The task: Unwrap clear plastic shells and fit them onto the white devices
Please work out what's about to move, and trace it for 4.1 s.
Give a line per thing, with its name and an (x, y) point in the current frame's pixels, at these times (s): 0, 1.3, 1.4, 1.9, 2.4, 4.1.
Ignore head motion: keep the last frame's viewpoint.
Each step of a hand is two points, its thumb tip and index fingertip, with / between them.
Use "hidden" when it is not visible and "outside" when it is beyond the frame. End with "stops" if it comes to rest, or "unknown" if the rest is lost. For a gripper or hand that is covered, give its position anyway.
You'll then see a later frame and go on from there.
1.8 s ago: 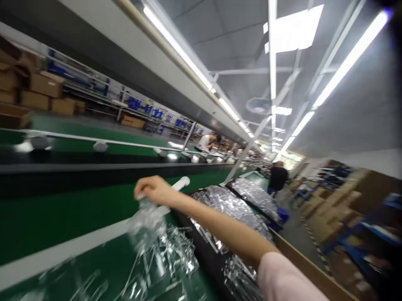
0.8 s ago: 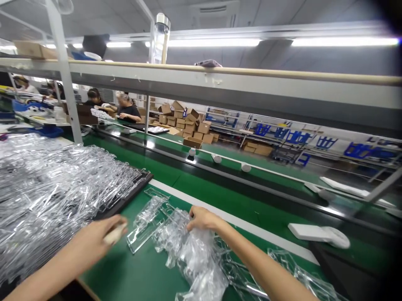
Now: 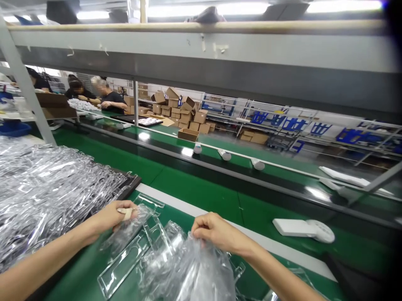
bunch of clear plastic bags: (204, 272) (202, 255) (217, 255) (234, 252) (199, 266) (153, 244)
small clear plastic bag: (128, 230) (115, 268) (115, 268) (121, 236) (115, 209) (160, 232)
left hand: (141, 212)/(137, 216) (139, 225)/(144, 218) (129, 253)/(139, 237) (109, 263)/(116, 268) (128, 187)/(121, 193) (170, 221)/(169, 226)
right hand: (197, 236)/(197, 242) (182, 202)/(181, 211) (186, 202)/(187, 212) (198, 196)/(202, 200) (183, 234)/(181, 229) (205, 223)/(205, 226)

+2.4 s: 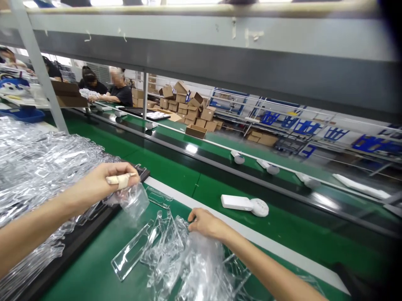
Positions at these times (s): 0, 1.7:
bunch of clear plastic bags: (206, 263) (165, 239)
small clear plastic bag: (131, 201) (174, 228)
left hand: (143, 179)/(135, 185) (183, 218)/(181, 222)
right hand: (191, 230)/(189, 226) (214, 222)/(213, 225)

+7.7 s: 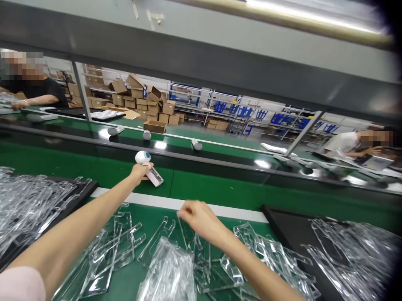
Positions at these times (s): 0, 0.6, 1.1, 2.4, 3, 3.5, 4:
white handheld fan with blue hub: (148, 167) (69, 164) stops
crumpled clear plastic sleeves: (168, 269) (169, 276) (158, 248) (144, 203) (116, 233) (124, 255) (114, 215)
clear plastic shell: (155, 176) (138, 176) (138, 176) (138, 176) (138, 176) (138, 176) hidden
left hand: (155, 161)/(153, 161) (162, 233)/(173, 227) (168, 209)/(164, 211) unknown
right hand: (180, 210)/(182, 215) (192, 238)/(189, 247) (175, 201)/(170, 209) (158, 181)/(149, 174) (176, 229)/(171, 230) (169, 207)/(167, 215) outside

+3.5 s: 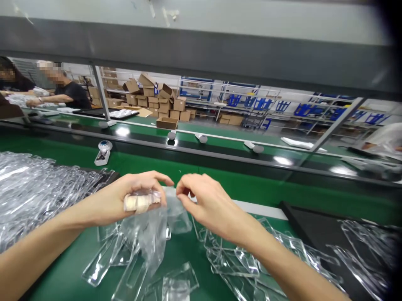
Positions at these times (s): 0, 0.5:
crumpled clear plastic sleeves: (151, 230) (140, 197)
left hand: (159, 200)/(162, 206) (148, 171)/(149, 169)
right hand: (187, 194)/(185, 201) outside

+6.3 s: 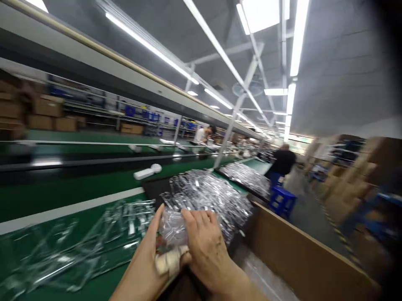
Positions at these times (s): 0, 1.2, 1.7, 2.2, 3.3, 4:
clear plastic shell wrappers: (174, 228) outside outside (0, 219) (11, 214) outside
right hand: (194, 241)/(182, 212) outside/(3, 181) outside (50, 172)/(46, 182) (77, 167)/(100, 168) outside

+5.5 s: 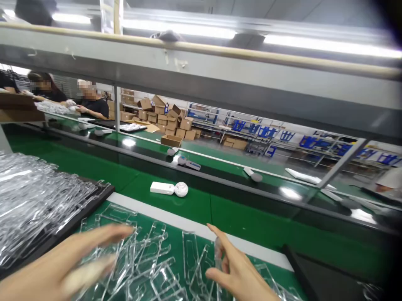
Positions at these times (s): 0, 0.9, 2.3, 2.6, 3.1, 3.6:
white handheld fan with blue hub: (170, 189) (167, 171) (182, 178) (178, 189) (182, 194) (162, 186)
clear plastic shell: (219, 259) (207, 223) (195, 200) (196, 205) (203, 206) (162, 193)
right hand: (214, 269)/(209, 227) (216, 233)/(216, 231) (196, 214)/(204, 188) (222, 201)/(209, 193) (229, 193)/(210, 204) (263, 252)/(253, 259)

